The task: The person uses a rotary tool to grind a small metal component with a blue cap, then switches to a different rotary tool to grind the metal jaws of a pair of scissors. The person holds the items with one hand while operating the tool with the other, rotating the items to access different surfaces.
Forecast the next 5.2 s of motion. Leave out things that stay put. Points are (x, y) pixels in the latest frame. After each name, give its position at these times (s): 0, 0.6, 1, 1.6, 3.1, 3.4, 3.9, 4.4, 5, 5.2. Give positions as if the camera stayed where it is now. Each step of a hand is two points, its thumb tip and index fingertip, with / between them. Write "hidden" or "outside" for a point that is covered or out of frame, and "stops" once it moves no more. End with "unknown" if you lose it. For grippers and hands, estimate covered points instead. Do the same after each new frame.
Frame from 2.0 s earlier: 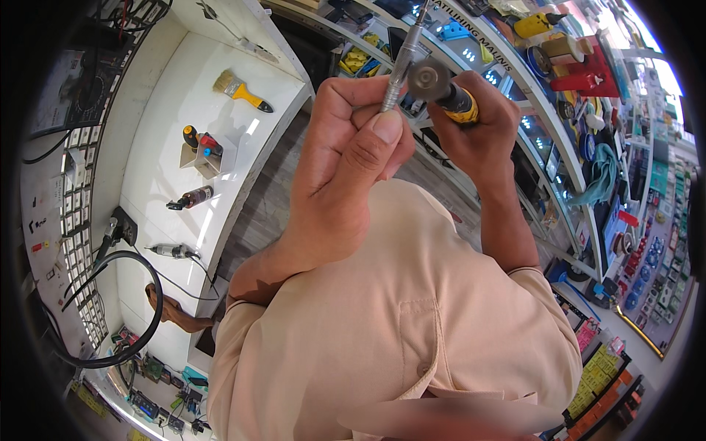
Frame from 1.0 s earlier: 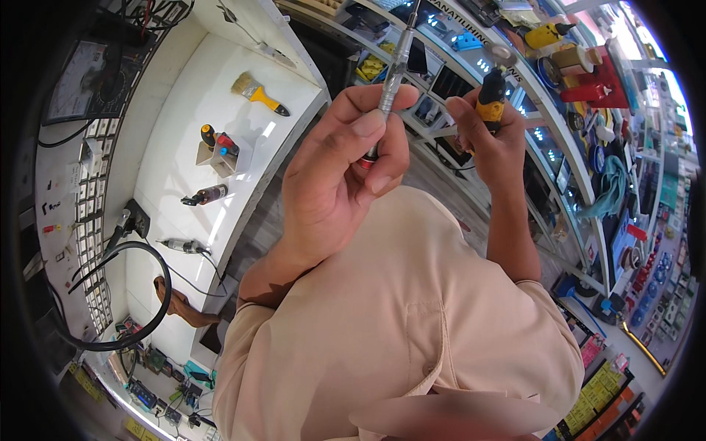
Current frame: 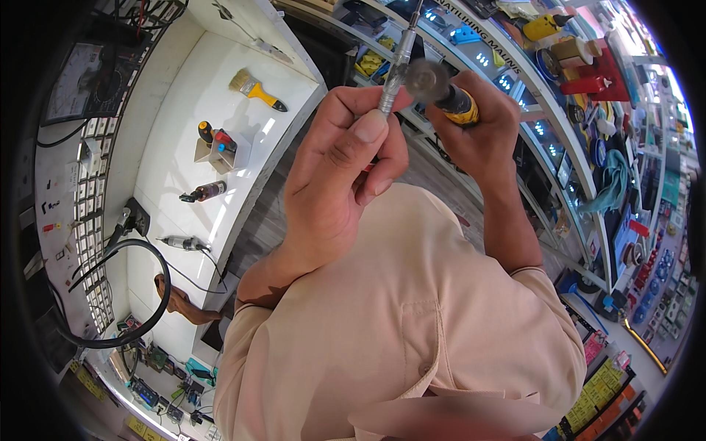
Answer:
silver precision screwdriver: (395, 77) (399, 77) (404, 77) (343, 78) (375, 66) (375, 68) (374, 67) (358, 66) (352, 58) (367, 69)
left hand: (365, 113)/(404, 103) (369, 115)/(407, 103) (373, 116)/(411, 99) (319, 81)/(377, 91) (353, 69)/(400, 72) (356, 74)/(404, 73) (358, 68)/(398, 63) (341, 68)/(387, 61) (339, 68)/(387, 83) (352, 71)/(393, 69)
right hand: (426, 105)/(442, 93) (427, 108)/(441, 91) (430, 99)/(446, 91) (425, 110)/(435, 119) stops

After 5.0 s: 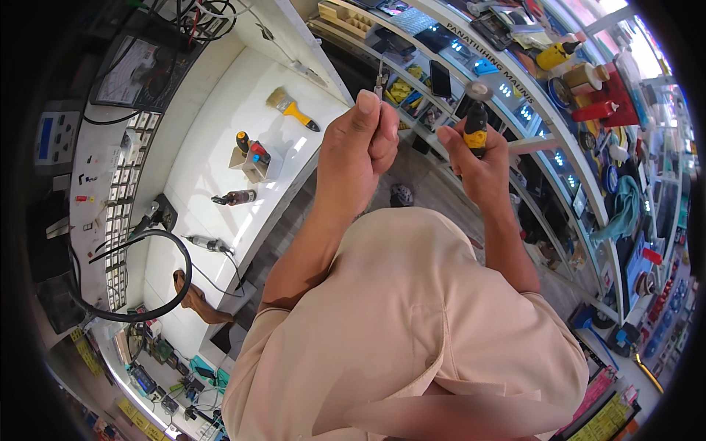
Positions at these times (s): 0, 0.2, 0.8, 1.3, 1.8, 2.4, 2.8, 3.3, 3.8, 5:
silver precision screwdriver: (378, 88) (390, 99) (385, 96) (368, 98) (373, 85) (364, 85) (359, 94) (364, 118) (369, 128) (359, 135)
yellow and black rotary tool: (475, 133) (474, 132) (472, 131) (472, 129) (470, 126) (466, 124) (461, 124) (447, 112) (459, 106) (467, 108)
left hand: (367, 96)/(407, 111) (377, 100)/(413, 99) (369, 99)/(404, 93) (358, 91)/(402, 97) (355, 93)/(399, 101) (337, 88)/(386, 115) (336, 99)/(385, 107) (368, 143)/(371, 114) (378, 154)/(369, 121) (381, 144)/(358, 124)
right hand: (439, 132)/(451, 146) (439, 132)/(451, 144) (435, 131)/(447, 140) (435, 129)/(446, 140) (432, 125)/(444, 135) (428, 125)/(440, 135) (423, 124)/(436, 126) (420, 119)/(430, 103) (425, 113)/(437, 98) (433, 108)/(446, 97)

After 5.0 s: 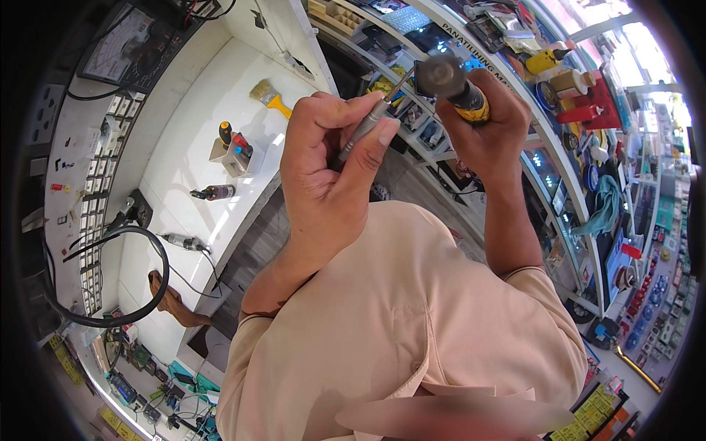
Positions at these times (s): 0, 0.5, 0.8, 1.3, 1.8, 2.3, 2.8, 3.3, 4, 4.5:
silver precision screwdriver: (370, 119) (367, 113) (367, 109) (368, 106) (368, 107) (370, 108) (373, 102) (374, 98) (377, 100) (294, 95)
yellow and black rotary tool: (470, 103) (470, 99) (470, 96) (470, 95) (470, 95) (471, 98) (470, 96) (469, 93) (467, 90) (454, 105)
left hand: (392, 129)/(370, 107) (387, 120)/(367, 102) (385, 117)/(365, 97) (387, 113)/(367, 94) (388, 113)/(368, 94) (386, 121)/(368, 97) (385, 119)/(377, 97) (379, 114)/(381, 95) (369, 112)/(384, 101) (277, 101)/(317, 105)
right hand: (436, 100)/(450, 90) (435, 97)/(451, 82) (435, 93)/(452, 78) (435, 93)/(448, 79) (435, 94)/(448, 80) (436, 95)/(452, 78) (434, 96)/(450, 78) (433, 95)/(448, 78) (433, 89)/(448, 75) (415, 101)/(427, 110)

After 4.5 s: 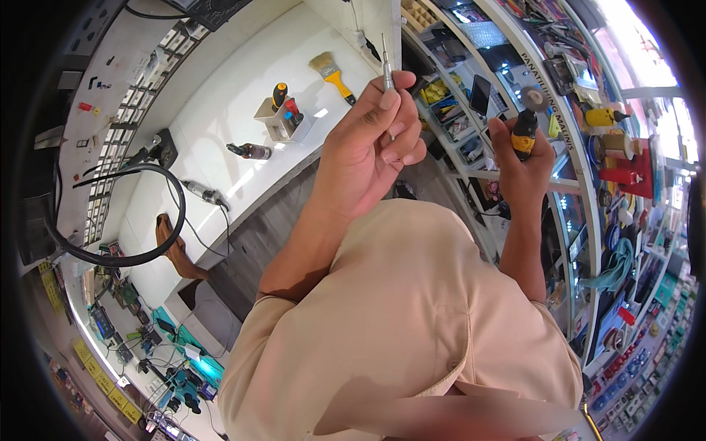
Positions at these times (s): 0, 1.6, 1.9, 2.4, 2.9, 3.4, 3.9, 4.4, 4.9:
silver precision screwdriver: (388, 79) (367, 138) hidden hidden hidden hidden hidden hidden hidden
yellow and black rotary tool: (523, 137) (433, 132) (314, 106) (298, 114) (396, 149) (482, 178) (505, 166) (512, 176) (514, 174)
left hand: (369, 80)/(409, 97) (313, 122)/(321, 138) (246, 153)/(268, 161) (239, 177)/(252, 182) (326, 149)/(326, 163) (434, 107)/(431, 124) (545, 43)/(541, 62) (558, 29)/(550, 21) (561, 32)/(553, 23)
right hand: (489, 122)/(496, 133) (391, 143)/(392, 142) (306, 126)/(315, 126) (287, 128)/(304, 115) (374, 155)/(386, 163) (466, 172)/(466, 179) (497, 164)/(495, 172) (506, 172)/(503, 181) (507, 171)/(506, 180)

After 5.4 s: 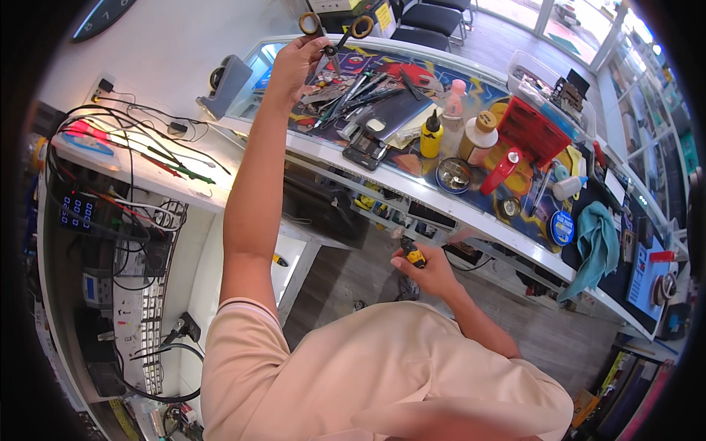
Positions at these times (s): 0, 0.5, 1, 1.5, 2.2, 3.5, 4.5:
yellow and black rotary tool: (414, 255) (355, 188) (329, 272) (351, 281) (334, 261) (329, 261) (319, 259)
black and yellow scissors: (330, 46) (300, 210) (287, 266) (280, 273) (285, 297) (275, 307) (266, 320)
left hand: (324, 44)/(325, 44) (284, 211)/(281, 196) (264, 274)/(288, 250) (285, 293)/(289, 266) (286, 320)/(288, 289) (275, 333)/(275, 298) (261, 343)/(268, 310)
right hand: (395, 260)/(401, 256) (324, 206)/(325, 191) (312, 273)/(297, 260) (333, 290)/(327, 280) (326, 267)/(330, 256) (325, 268)/(315, 254) (304, 260)/(311, 251)

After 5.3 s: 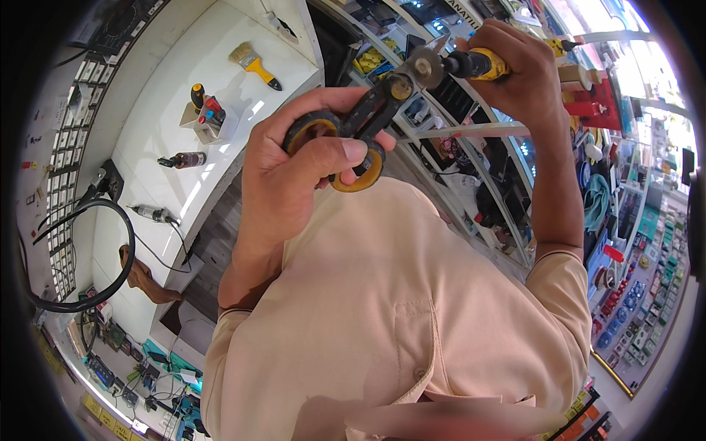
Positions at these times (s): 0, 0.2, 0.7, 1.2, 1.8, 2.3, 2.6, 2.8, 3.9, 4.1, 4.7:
yellow and black rotary tool: (481, 64) (483, 64) (484, 63) (486, 65) (485, 60) (483, 56) (490, 58) (472, 66) (363, 99) (309, 79) (257, 62)
black and yellow scissors: (375, 108) (376, 109) (374, 111) (376, 112) (373, 108) (368, 102) (359, 93) (354, 87) (192, 138) (181, 156) (194, 256)
left hand: (352, 145)/(366, 98) (352, 148)/(366, 101) (343, 154)/(365, 102) (344, 155)/(369, 102) (352, 146)/(368, 100) (348, 148)/(365, 92) (347, 130)/(353, 81) (344, 119)/(350, 68) (200, 154)/(194, 134) (181, 174)/(184, 154) (193, 258)/(192, 246)
right hand: (451, 56)/(472, 50) (453, 58)/(474, 50) (456, 57)/(473, 46) (462, 53)/(478, 46) (463, 60)/(465, 39) (460, 57)/(463, 36) (454, 52)/(468, 42) (445, 53)/(461, 49) (355, 117)/(358, 71) (306, 95)/(310, 64) (261, 95)/(256, 82)

